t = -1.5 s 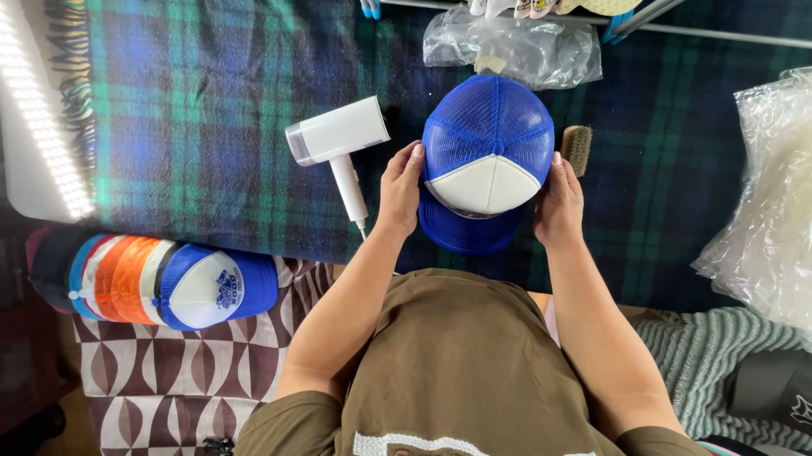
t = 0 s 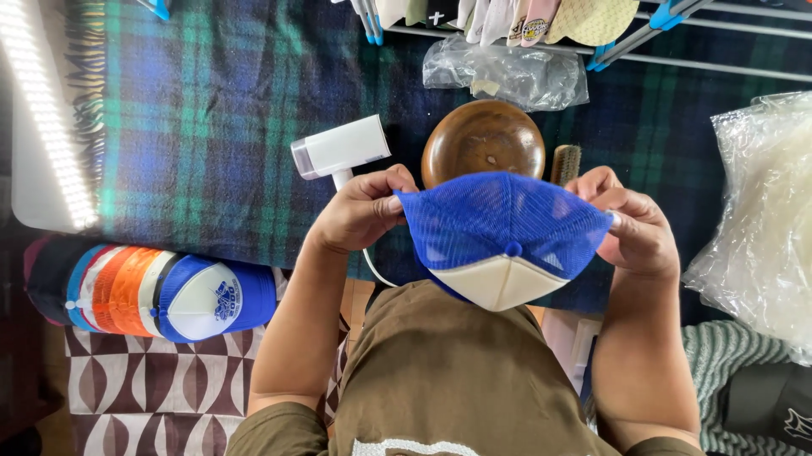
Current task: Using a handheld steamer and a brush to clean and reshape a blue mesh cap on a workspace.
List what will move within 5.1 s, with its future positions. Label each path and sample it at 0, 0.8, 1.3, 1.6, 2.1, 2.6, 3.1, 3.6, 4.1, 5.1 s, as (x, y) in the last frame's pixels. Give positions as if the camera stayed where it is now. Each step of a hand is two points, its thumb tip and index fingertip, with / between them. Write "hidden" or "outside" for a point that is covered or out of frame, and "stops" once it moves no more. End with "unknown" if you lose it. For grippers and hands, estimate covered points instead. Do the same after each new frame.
blue and white mesh cap: (502, 238) (491, 233) (483, 241) (492, 242) (486, 233) (485, 251) (486, 258) (485, 235) (480, 204) (485, 220)
wooden bristle brush: (565, 167) (565, 167) (565, 167) (565, 167) (565, 167) (565, 167) (565, 167) (565, 167) (565, 167) (570, 184)
left hand: (399, 204)/(413, 200) (406, 187)/(421, 178) (449, 191)/(463, 192) (462, 165)/(480, 166) (436, 157)/(445, 161) (443, 164)/(450, 177) (449, 184)/(479, 186) (470, 147)/(486, 151) (387, 192)/(440, 179) (407, 191)/(451, 197)
right hand: (607, 220)/(592, 221) (576, 197)/(546, 196) (589, 184)/(549, 188) (577, 217)/(523, 165) (602, 195)/(519, 167) (578, 205)/(541, 207) (558, 177)/(529, 186) (527, 225)/(493, 223) (531, 200)/(495, 187) (542, 216)/(572, 210)

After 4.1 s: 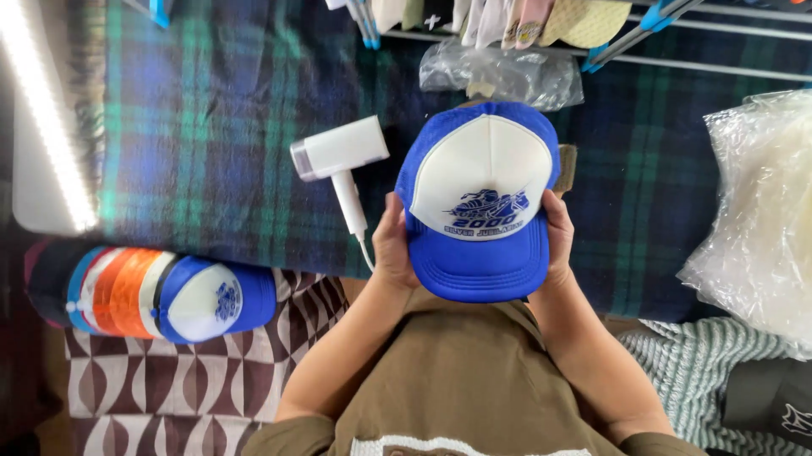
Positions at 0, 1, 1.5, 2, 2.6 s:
blue and white mesh cap: (478, 200) (484, 216) (504, 230) (511, 244) (497, 253)
wooden bristle brush: (565, 170) (568, 181) (655, 178) (594, 208) (606, 199)
left hand: (387, 189)/(439, 177) (407, 188)/(450, 194) (474, 246)/(483, 212) (491, 265)/(494, 230) (463, 268)/(468, 230)
right hand: (529, 195)/(493, 184) (541, 214)/(570, 208) (643, 218)/(662, 209) (606, 250)/(612, 219) (631, 253)/(635, 219)

